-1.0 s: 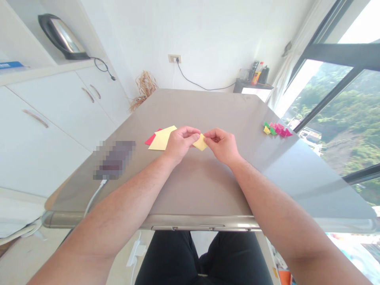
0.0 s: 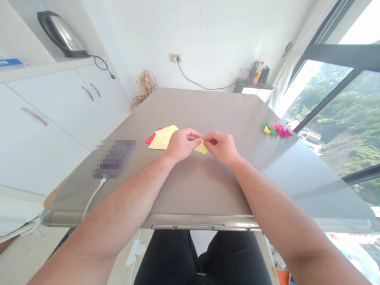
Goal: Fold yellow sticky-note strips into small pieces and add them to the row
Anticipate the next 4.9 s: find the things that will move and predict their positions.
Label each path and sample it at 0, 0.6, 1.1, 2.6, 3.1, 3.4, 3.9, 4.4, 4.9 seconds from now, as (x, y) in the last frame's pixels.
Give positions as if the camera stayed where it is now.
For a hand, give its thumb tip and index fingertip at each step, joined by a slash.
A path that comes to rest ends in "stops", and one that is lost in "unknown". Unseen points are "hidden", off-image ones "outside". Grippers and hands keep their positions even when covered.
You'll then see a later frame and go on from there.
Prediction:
small folded yellow paper: (202, 147) (201, 141) (201, 139) (201, 138) (210, 149) (204, 133) (200, 128) (190, 123) (201, 129)
left hand: (202, 140)/(200, 139) (199, 135)/(197, 138) (197, 133)/(196, 136) (196, 132)/(196, 136) (205, 149)/(203, 150) (202, 139)/(199, 142) (199, 132)/(197, 135) (191, 129)/(189, 132) (200, 134)/(198, 136)
right hand: (206, 142)/(203, 143) (203, 139)/(207, 141) (204, 136)/(206, 139) (205, 135)/(208, 138) (211, 145)/(213, 147) (202, 142)/(205, 139) (202, 133)/(205, 137) (209, 129)/(210, 131) (205, 132)/(207, 137)

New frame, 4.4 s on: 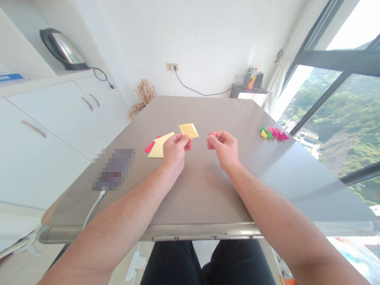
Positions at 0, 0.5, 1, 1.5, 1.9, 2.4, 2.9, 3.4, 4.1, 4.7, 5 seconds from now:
small folded yellow paper: (189, 131) (200, 137) (197, 143) (197, 146) (197, 147) (198, 147) (199, 145) (198, 145) (198, 147) (197, 146) (196, 145)
left hand: (190, 136)/(188, 140) (199, 141)/(197, 144) (203, 143)/(201, 145) (202, 143)/(200, 144) (201, 142)/(199, 142) (203, 143)/(201, 142) (202, 142)/(200, 144) (201, 142)/(199, 144) (198, 141)/(198, 143) (201, 142)/(200, 142) (202, 143)/(200, 142)
right hand: (207, 137)/(209, 138) (203, 139)/(205, 144) (199, 146)/(206, 151) (196, 146)/(205, 153) (199, 147)/(205, 153) (199, 146)/(203, 149) (202, 144)/(203, 148) (203, 144)/(204, 146) (201, 145)/(202, 149) stops

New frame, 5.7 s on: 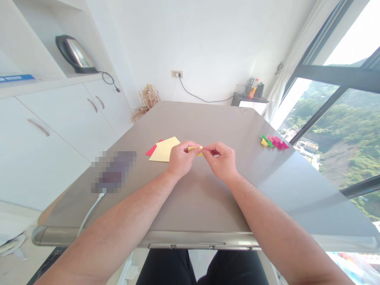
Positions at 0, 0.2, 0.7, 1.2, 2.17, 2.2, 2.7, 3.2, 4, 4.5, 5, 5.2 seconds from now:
left hand: (202, 148)/(201, 147) (202, 148)/(201, 148) (202, 149)/(201, 149) (203, 150)/(202, 150) (202, 148)/(201, 148) (202, 148)/(200, 148) (203, 149)/(201, 148) (205, 149)/(201, 152) (206, 153)/(202, 155) (208, 153)/(202, 157) (206, 150)/(201, 152) (206, 150)/(201, 152)

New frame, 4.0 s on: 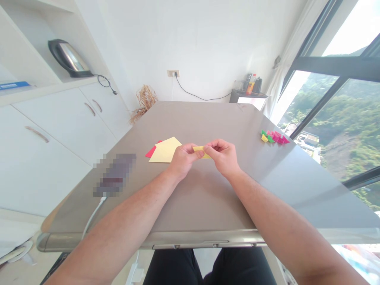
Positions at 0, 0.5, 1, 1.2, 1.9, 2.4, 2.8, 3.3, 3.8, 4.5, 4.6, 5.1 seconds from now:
small folded yellow paper: (201, 151) (202, 152) (201, 149) (202, 149) (204, 151) (200, 150) (201, 149) (203, 147) stops
left hand: (206, 151)/(202, 154) (208, 152)/(202, 155) (206, 148)/(201, 151) (206, 149)/(201, 151) (210, 151)/(205, 154) (204, 149)/(200, 143) (200, 144)/(198, 145) (204, 149)/(200, 140) (203, 149)/(202, 137) (202, 148)/(201, 143) stops
right hand: (205, 149)/(206, 150) (206, 149)/(206, 151) (203, 148)/(207, 150) (205, 148)/(208, 150) (207, 148)/(209, 151) (204, 153)/(210, 158) (205, 152)/(211, 157) (206, 148)/(208, 145) (209, 147)/(208, 140) (207, 149)/(208, 146) (209, 149)/(207, 146) (212, 150)/(205, 142)

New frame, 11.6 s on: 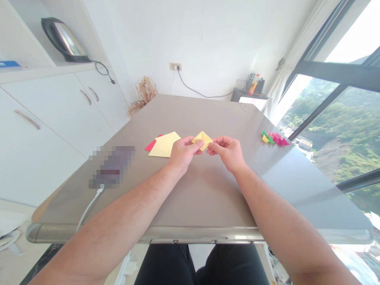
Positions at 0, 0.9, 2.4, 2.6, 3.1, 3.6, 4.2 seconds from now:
small folded yellow paper: (202, 140) (204, 140) (206, 141) (207, 141) (208, 143) stops

